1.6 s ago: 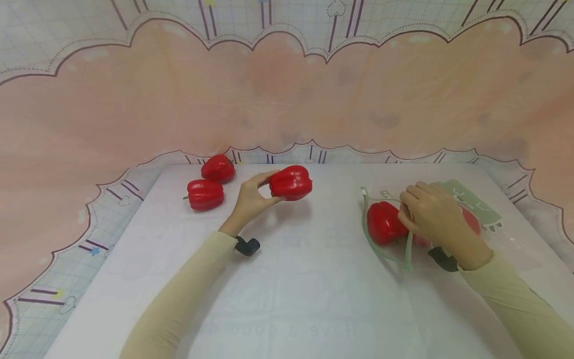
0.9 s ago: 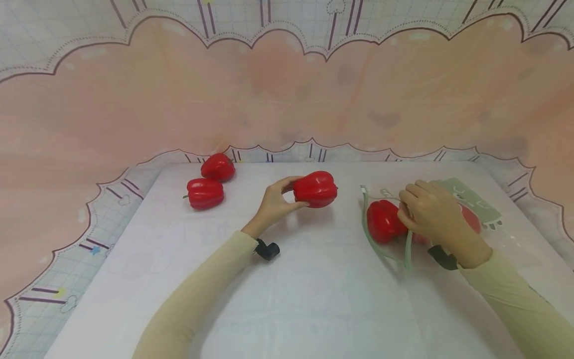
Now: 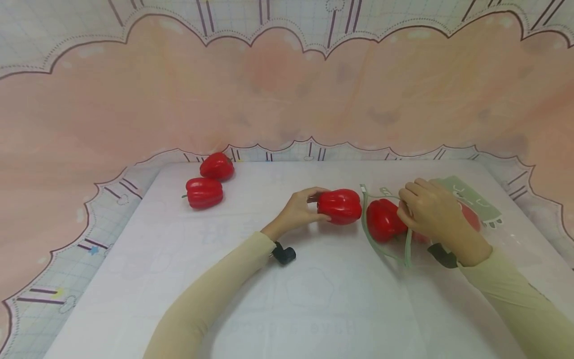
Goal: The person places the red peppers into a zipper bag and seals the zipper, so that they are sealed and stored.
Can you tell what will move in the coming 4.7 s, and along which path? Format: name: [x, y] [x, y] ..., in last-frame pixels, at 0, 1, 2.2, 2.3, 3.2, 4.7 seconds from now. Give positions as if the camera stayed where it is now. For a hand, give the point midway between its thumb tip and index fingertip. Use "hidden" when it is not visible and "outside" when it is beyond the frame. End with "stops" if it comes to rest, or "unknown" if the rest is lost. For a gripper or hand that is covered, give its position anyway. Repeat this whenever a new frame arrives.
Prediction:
red bell pepper: [339, 206] [352, 217] [371, 220] [372, 219] [383, 220] [390, 215]
red bell pepper: [386, 220] [386, 220] [404, 227] [405, 227] [418, 235] [421, 242]
left hand: [325, 205] [339, 213] [356, 214] [357, 213] [366, 215] [366, 205]

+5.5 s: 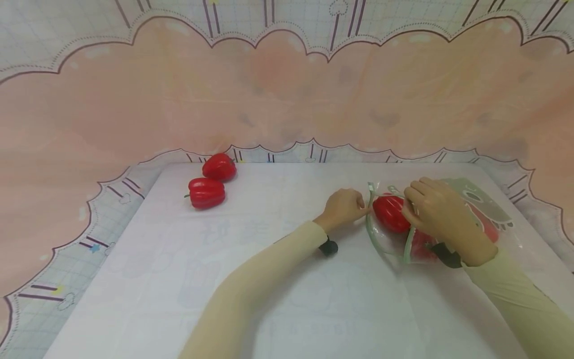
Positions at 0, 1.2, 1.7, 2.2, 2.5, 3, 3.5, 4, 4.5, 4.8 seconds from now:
left hand: [360, 209] [325, 200] [295, 190] [260, 178] [237, 176] [206, 182] [195, 184] [191, 189] stops

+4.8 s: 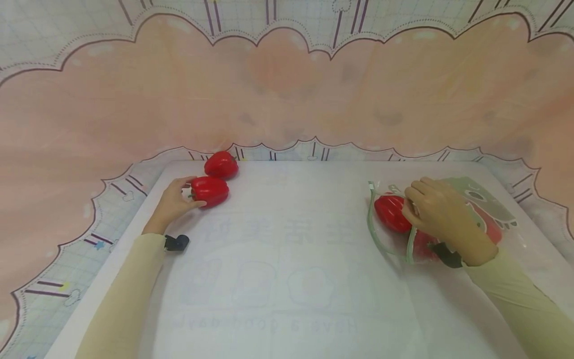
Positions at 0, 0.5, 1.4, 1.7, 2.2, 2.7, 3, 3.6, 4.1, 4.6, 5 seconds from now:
red bell pepper: [210, 190] [213, 191] [235, 183] [247, 183] [272, 190] [298, 198] [316, 201] [347, 209] [365, 221] [372, 218] [377, 217]
left hand: [194, 189] [198, 189] [220, 182] [231, 183] [255, 190] [282, 197] [300, 199] [332, 206] [349, 216] [356, 214] [359, 212]

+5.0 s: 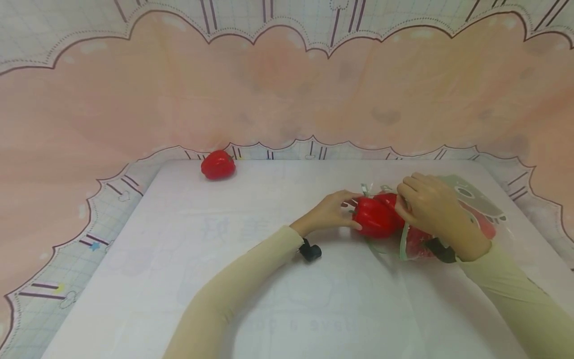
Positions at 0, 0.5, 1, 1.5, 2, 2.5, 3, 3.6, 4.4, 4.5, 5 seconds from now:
red bell pepper: [375, 216] [382, 214] [384, 212] [389, 210] [391, 208] [391, 209] [387, 213] stops
left hand: [357, 211] [361, 210] [362, 208] [366, 206] [369, 203] [362, 203] [356, 205] [347, 200] [311, 185] [306, 183] [262, 169]

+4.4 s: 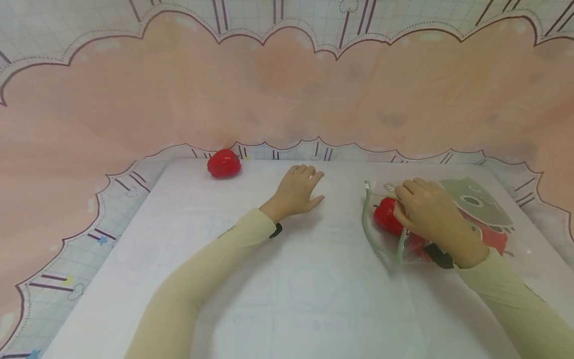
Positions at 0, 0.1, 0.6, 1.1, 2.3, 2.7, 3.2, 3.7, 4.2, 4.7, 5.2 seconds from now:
red bell pepper: [224, 164] [224, 164] [224, 164] [224, 164] [226, 164] [228, 164] [232, 165] [235, 166] [237, 168] [245, 168] [259, 172]
left hand: [317, 185] [312, 183] [268, 168] [232, 157] [212, 164] [213, 165] [218, 169] [222, 168] [224, 169] [232, 170] [247, 174]

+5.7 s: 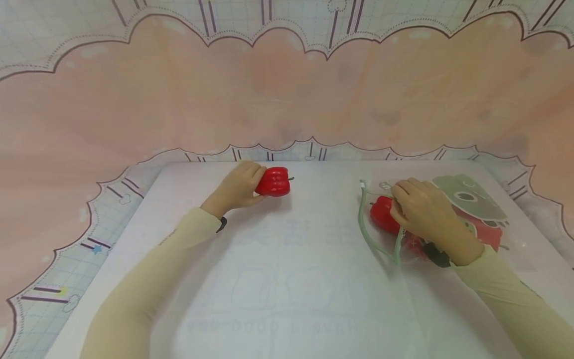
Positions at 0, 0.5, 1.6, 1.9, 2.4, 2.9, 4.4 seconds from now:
red bell pepper: [273, 182] [295, 193] [349, 214] [358, 219] [364, 226] [371, 230] [370, 231]
left hand: [261, 184] [283, 194] [335, 211] [345, 215] [353, 224] [362, 226] [359, 229]

